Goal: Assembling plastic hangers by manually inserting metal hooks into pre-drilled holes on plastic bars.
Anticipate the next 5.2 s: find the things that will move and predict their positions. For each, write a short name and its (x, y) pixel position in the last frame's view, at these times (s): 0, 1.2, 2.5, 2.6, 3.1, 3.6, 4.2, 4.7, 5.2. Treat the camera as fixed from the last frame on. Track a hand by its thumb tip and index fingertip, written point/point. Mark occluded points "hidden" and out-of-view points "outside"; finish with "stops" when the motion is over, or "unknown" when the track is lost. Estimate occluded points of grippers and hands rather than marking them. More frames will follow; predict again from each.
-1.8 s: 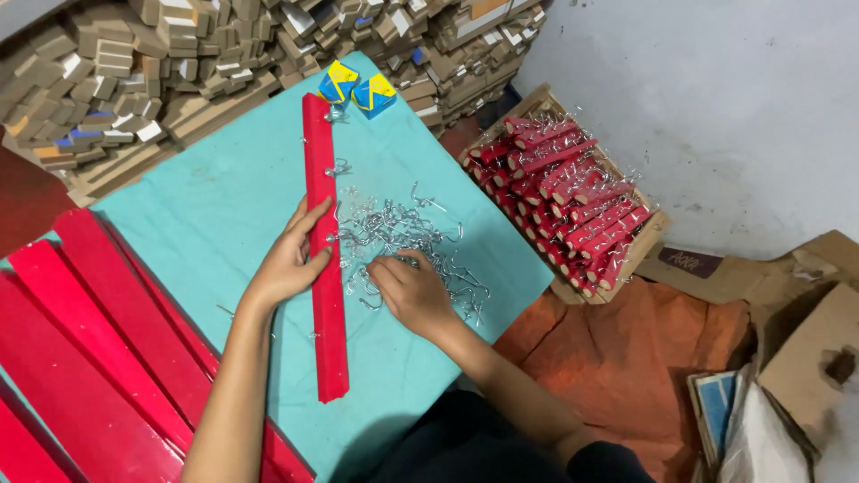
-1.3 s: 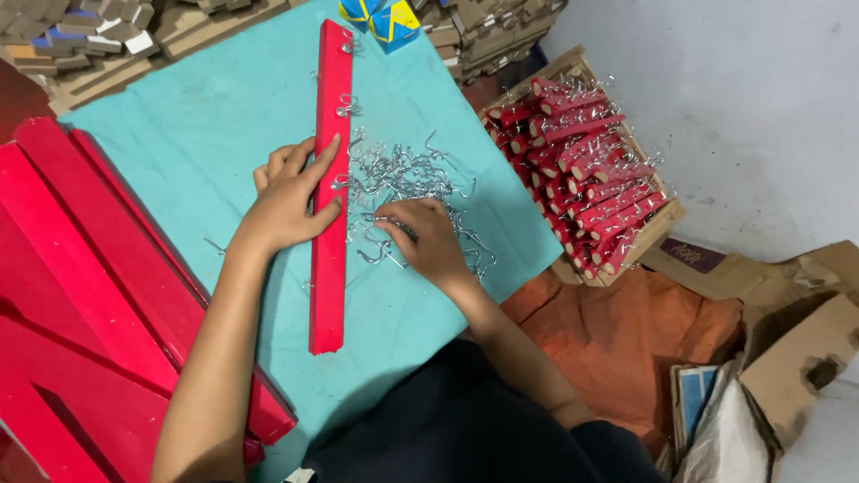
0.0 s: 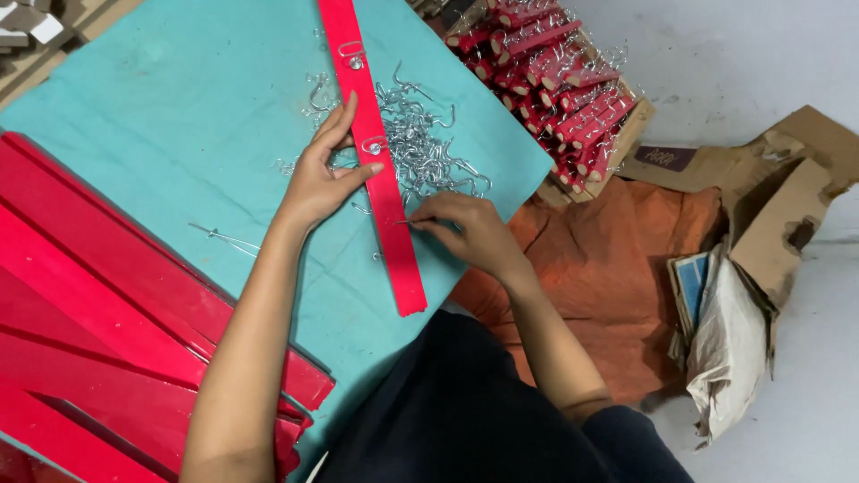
metal hook: hidden hidden hidden hidden (465, 168) (458, 160) (434, 267) (441, 277) (427, 289)
left hand: (377, 170)/(351, 99) (378, 165)/(352, 97) (380, 171)/(359, 103) (378, 173)/(358, 104) (379, 175)/(358, 105) (389, 183)/(360, 104) (388, 179)/(360, 101) stops
right hand: (416, 226)/(409, 221) (401, 224)/(392, 230) (400, 235)/(394, 207) (428, 214)/(423, 189) (464, 180)/(461, 163) (461, 171)/(461, 157) (430, 280)/(430, 262) (429, 282)/(428, 278) (421, 287)/(420, 281)

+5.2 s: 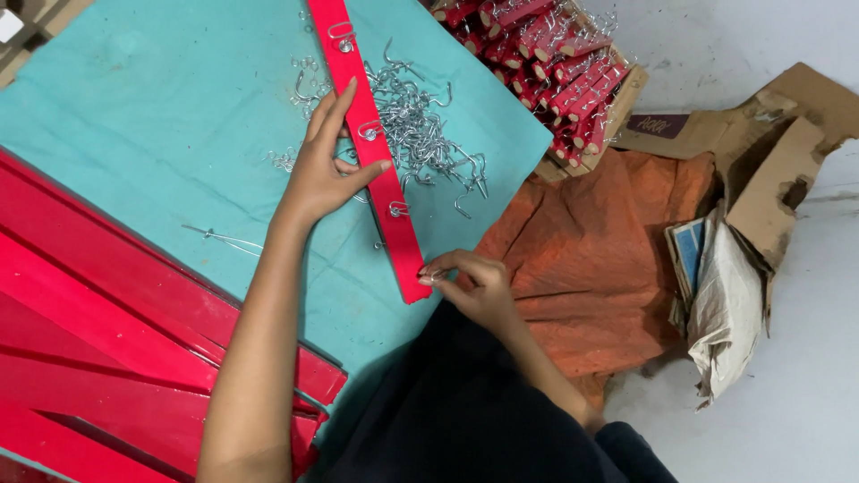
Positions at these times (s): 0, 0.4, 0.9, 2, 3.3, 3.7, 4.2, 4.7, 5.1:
red bar with metal hooks: (366, 133) (365, 133) (363, 134) (515, 57) (568, 10) (544, 28) (539, 24) (544, 11) (545, 4)
metal hook: (397, 209) (396, 214) (401, 211) (515, 156) hidden hidden hidden hidden hidden
metal hook: (434, 279) (416, 285) (423, 280) (505, 247) hidden hidden hidden hidden hidden
left hand: (385, 163)/(352, 84) (390, 170)/(357, 89) (392, 172)/(353, 87) (510, 64)/outside (587, 15)/outside (537, 61)/(528, 64) (528, 71)/(515, 47) (531, 59)/(535, 34) (539, 52)/(545, 32)
right hand: (427, 278)/(425, 272) (412, 284)/(420, 286) (413, 285)/(417, 273) (488, 245)/(485, 218) (569, 0)/outside (546, 23)/(557, 23) (550, 17)/(553, 16) (557, 3)/outside outside

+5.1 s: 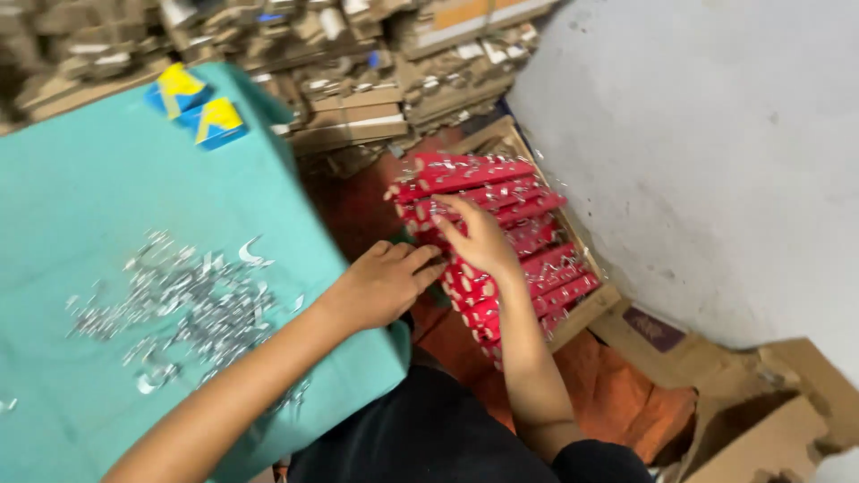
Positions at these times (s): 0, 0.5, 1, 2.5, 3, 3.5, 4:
red bar: hidden outside outside (78, 362) (25, 338) (60, 358) (75, 368)
left hand: (417, 292)/(437, 271) (68, 323)/(79, 277) outside (113, 360)/(118, 309) (76, 335)/(57, 312) (105, 350)/(89, 321) (114, 360)/(113, 312)
right hand: (436, 219)/(432, 197) (219, 345)/(213, 317) outside (167, 370)/(175, 339) (189, 243)/(183, 223) (213, 244)/(211, 238) (176, 218)/(165, 213)

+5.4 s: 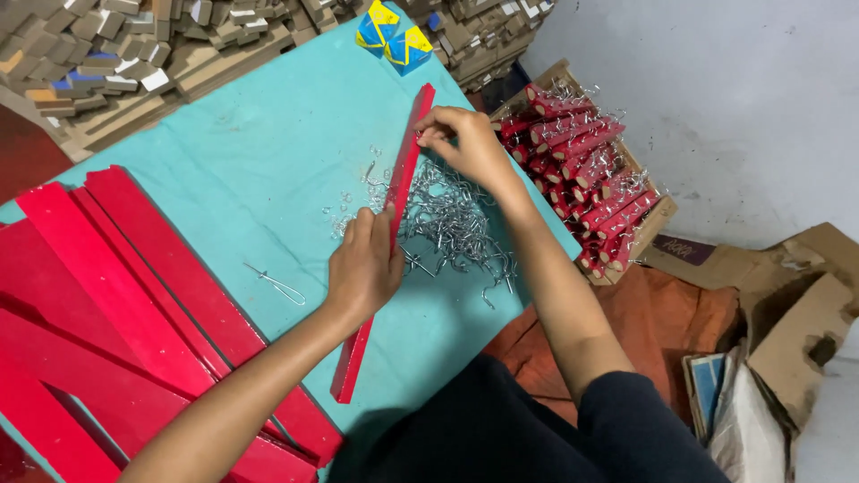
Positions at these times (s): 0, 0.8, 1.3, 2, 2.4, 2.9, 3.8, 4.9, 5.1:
left hand: (390, 247)/(391, 212) (388, 244)/(388, 216) (389, 249)/(390, 222) (388, 249)/(387, 216) (387, 249)/(388, 216) (386, 249)/(386, 220) (386, 248)/(384, 221) (344, 371)/(394, 229) (342, 372)/(396, 228)
right hand: (422, 145)/(418, 133) (416, 143)/(415, 134) (410, 146)/(411, 135) (405, 143)/(426, 146) (410, 144)/(412, 139) (408, 145)/(421, 139) (377, 154)/(377, 151) (358, 333)/(358, 324) (355, 337)/(356, 330)

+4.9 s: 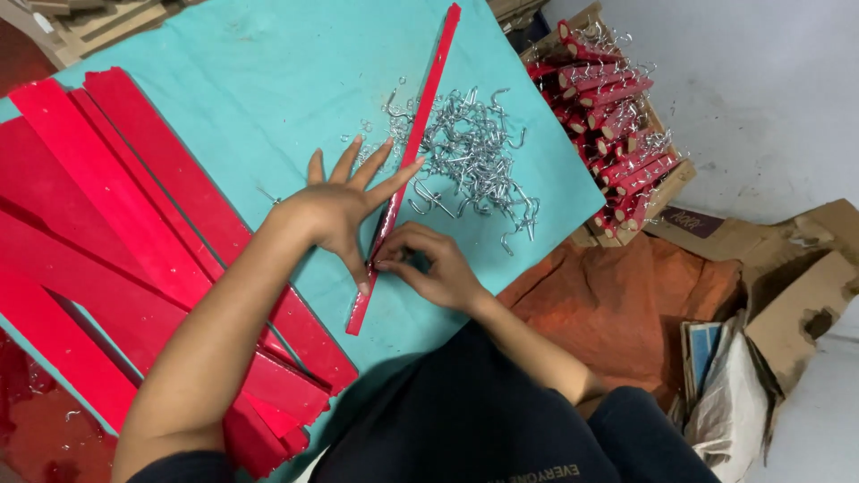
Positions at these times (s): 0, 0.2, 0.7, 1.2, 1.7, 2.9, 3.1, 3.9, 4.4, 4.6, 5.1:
left hand: (361, 303)/(418, 161) (360, 305)/(420, 161) (360, 303)/(420, 158) (361, 303)/(417, 158) (360, 303)/(417, 157) (364, 301)/(418, 159) (375, 291)/(420, 150) stops
right hand: (377, 266)/(377, 257) (374, 270)/(375, 263) (368, 272)/(381, 277) (370, 275)/(371, 269) (365, 277)/(376, 279) (367, 276)/(385, 273) (374, 264)/(394, 273) (371, 263)/(388, 268) (374, 269)/(389, 264) (372, 267)/(387, 267) (380, 275)/(379, 266)

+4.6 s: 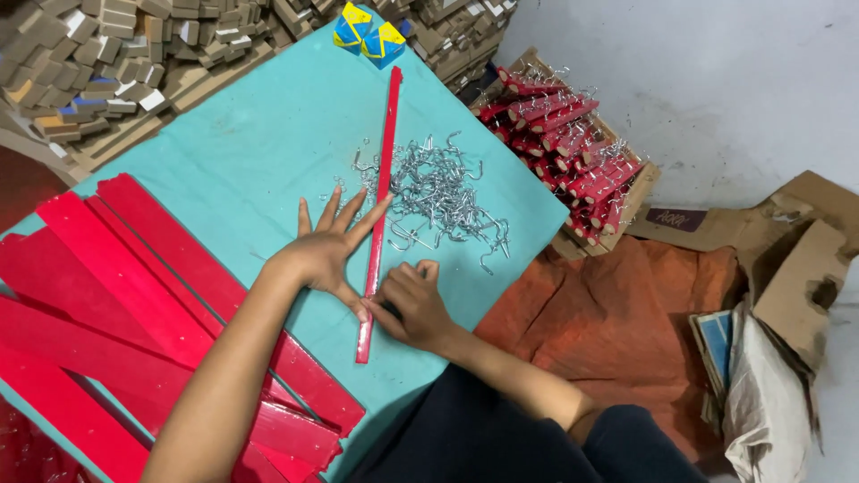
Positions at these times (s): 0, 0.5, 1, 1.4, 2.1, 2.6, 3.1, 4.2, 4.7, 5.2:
small metal screw eye: (365, 301) (370, 300) (368, 304) (372, 302) (371, 303) (370, 302) (371, 303) (370, 304) (356, 302) (343, 300)
left hand: (369, 329)/(389, 196) (370, 331)/(388, 195) (371, 330)/(390, 196) (368, 331)/(388, 197) (371, 332)/(390, 198) (371, 332)/(392, 199) (370, 331)/(389, 199) (370, 331)/(389, 197) (374, 321)/(383, 200) (374, 235)/(372, 202)
right hand: (364, 305)/(378, 303) (369, 308)/(368, 301) (366, 307)/(375, 301) (370, 312)/(371, 301) (370, 306)/(371, 304) (365, 304)/(381, 307) (367, 310)/(371, 298) (369, 308)/(369, 303) (393, 199)/(402, 192) (417, 181)/(420, 179)

